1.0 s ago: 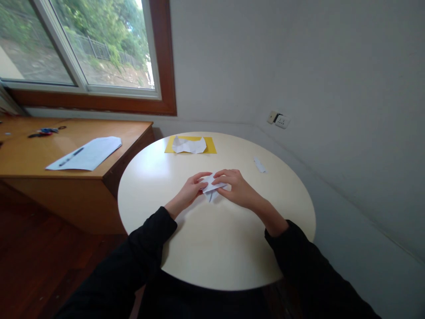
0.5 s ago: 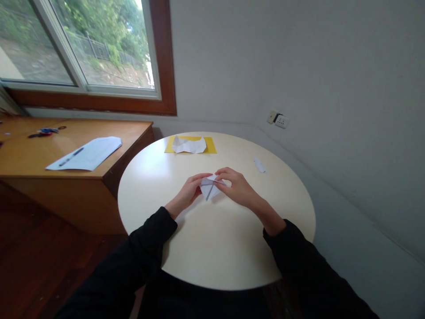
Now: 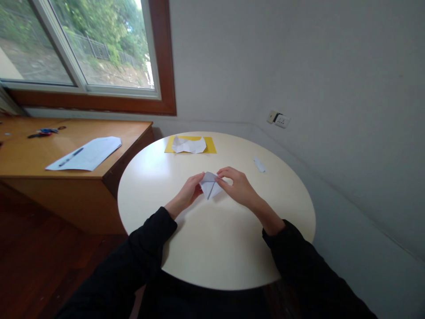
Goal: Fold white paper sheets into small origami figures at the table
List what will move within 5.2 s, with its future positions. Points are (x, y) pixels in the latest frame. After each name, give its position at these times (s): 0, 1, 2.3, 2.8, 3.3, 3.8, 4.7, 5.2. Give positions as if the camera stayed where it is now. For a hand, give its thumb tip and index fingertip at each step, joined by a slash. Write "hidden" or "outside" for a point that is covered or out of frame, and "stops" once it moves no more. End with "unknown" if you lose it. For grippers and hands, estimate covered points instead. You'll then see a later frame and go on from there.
white origami paper: (211, 185) (220, 174) (219, 176) (218, 178) (216, 179) (214, 179) (215, 189) (215, 187)
left hand: (206, 173)/(212, 177) (206, 177)/(207, 177) (203, 176)/(199, 175) (203, 177)/(200, 176) (204, 177)/(200, 183) (202, 178)/(199, 180) (205, 184)/(206, 180) (201, 183)/(206, 180)
right hand: (217, 178)/(216, 181) (230, 168)/(230, 175) (234, 170)/(234, 172) (233, 173)/(234, 175) (229, 173)/(229, 177) (232, 172)/(232, 173) (217, 174)/(215, 174) (219, 177)/(215, 174)

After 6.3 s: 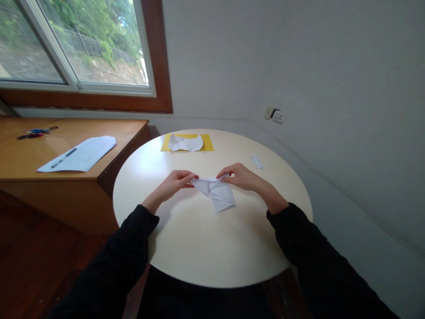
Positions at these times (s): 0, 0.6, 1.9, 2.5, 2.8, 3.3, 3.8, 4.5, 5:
white origami paper: (216, 191) (213, 189) (210, 169) (209, 175) (212, 175) (213, 179) (209, 178) (209, 183) (209, 189)
left hand: (197, 177)/(200, 180) (200, 180)/(199, 184) (202, 167)/(199, 164) (200, 170)/(201, 169) (198, 172)/(200, 170) (203, 174)/(201, 177) (201, 174)/(199, 179) (202, 176)/(201, 169) (206, 177)/(201, 185)
right hand: (222, 179)/(216, 180) (221, 177)/(215, 181) (217, 174)/(202, 170) (217, 172)/(208, 169) (223, 167)/(218, 165) (224, 169)/(222, 170) (223, 173)/(220, 175) (220, 180)/(214, 181) (218, 189)/(214, 194)

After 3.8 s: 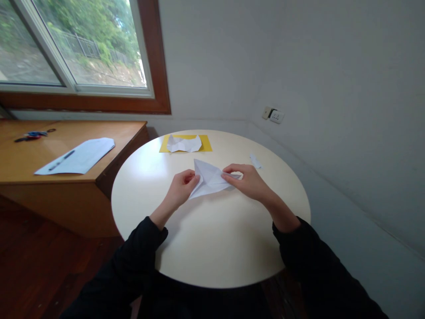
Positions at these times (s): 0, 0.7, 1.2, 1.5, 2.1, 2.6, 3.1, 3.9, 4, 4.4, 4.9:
white origami paper: (210, 180) (209, 185) (210, 192) (207, 192) (210, 197) (213, 192) (216, 181) (212, 183) (211, 184) (210, 188) (213, 193)
left hand: (202, 176)/(200, 181) (202, 179)/(201, 171) (207, 179)/(201, 187) (206, 177)/(203, 185) (208, 178)/(206, 186) (207, 176)/(204, 183) (204, 173)/(200, 178) (201, 172)/(197, 177) (201, 172)/(197, 176) (203, 172)/(200, 182) (208, 177)/(207, 185)
right hand: (224, 175)/(221, 177) (220, 183)/(215, 183) (219, 191)/(215, 196) (215, 188)/(212, 192) (212, 181)/(212, 180) (219, 170)/(213, 172) (222, 175)/(222, 175) (223, 186)/(219, 180) (222, 186)/(218, 181) (221, 185)/(215, 184) (217, 181)/(212, 179)

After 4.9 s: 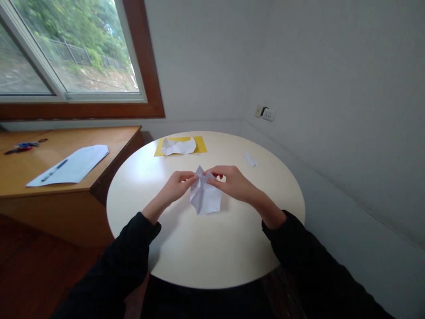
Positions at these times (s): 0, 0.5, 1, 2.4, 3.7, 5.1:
white origami paper: (205, 192) (208, 195) (206, 184) (204, 189) (203, 172) (201, 174)
left hand: (199, 177)/(200, 186) (205, 183)/(200, 193) (204, 179)/(199, 187) (202, 180)/(201, 185) (207, 179)/(206, 172) (204, 177)/(202, 178)
right hand: (208, 180)/(203, 179) (204, 181)/(203, 173) (207, 168)/(203, 166) (217, 187)/(198, 182) (207, 176)/(209, 176) (207, 175)/(208, 170)

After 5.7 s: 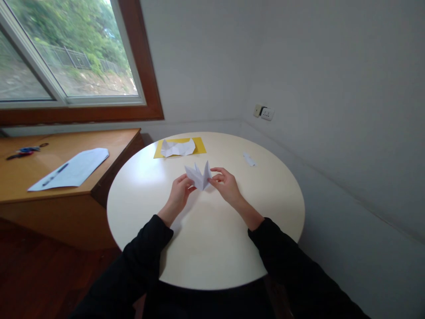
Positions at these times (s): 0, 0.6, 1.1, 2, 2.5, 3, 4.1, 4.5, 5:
white origami paper: (199, 177) (200, 178) (201, 182) (200, 186) (198, 185) (199, 182) (201, 186) (206, 191) (208, 189)
left hand: (194, 182)/(194, 181) (198, 179)/(197, 181) (199, 180)/(198, 179) (195, 180)/(195, 180) (194, 178)/(193, 178) (193, 175)/(192, 176) (202, 185)/(202, 184) (205, 185)/(208, 185) (206, 186)/(207, 185)
right hand: (208, 179)/(210, 172) (207, 181)/(208, 172) (206, 186)/(208, 174) (210, 186)/(207, 183) (205, 186)/(207, 188) (210, 183)/(210, 183) (201, 193)/(199, 196) (202, 190)/(203, 186) (209, 179)/(216, 164)

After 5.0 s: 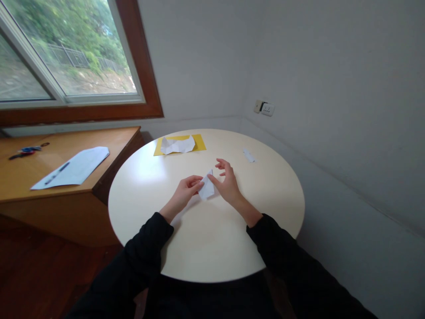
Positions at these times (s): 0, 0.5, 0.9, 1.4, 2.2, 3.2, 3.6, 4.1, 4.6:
white origami paper: (207, 186) (203, 186) (204, 177) (196, 170) (187, 166) (191, 166) stops
left hand: (205, 183)/(206, 182) (203, 181)/(201, 178) (201, 178)/(199, 181) (189, 165)/(191, 168) (187, 162)/(189, 164) (190, 162)/(191, 166) (188, 161)/(189, 167) (187, 161)/(189, 166) (183, 160)/(187, 157)
right hand: (209, 176)/(215, 160) (209, 177)/(208, 171) (213, 173)/(215, 170) (204, 175)/(204, 171) (192, 171)/(192, 174) stops

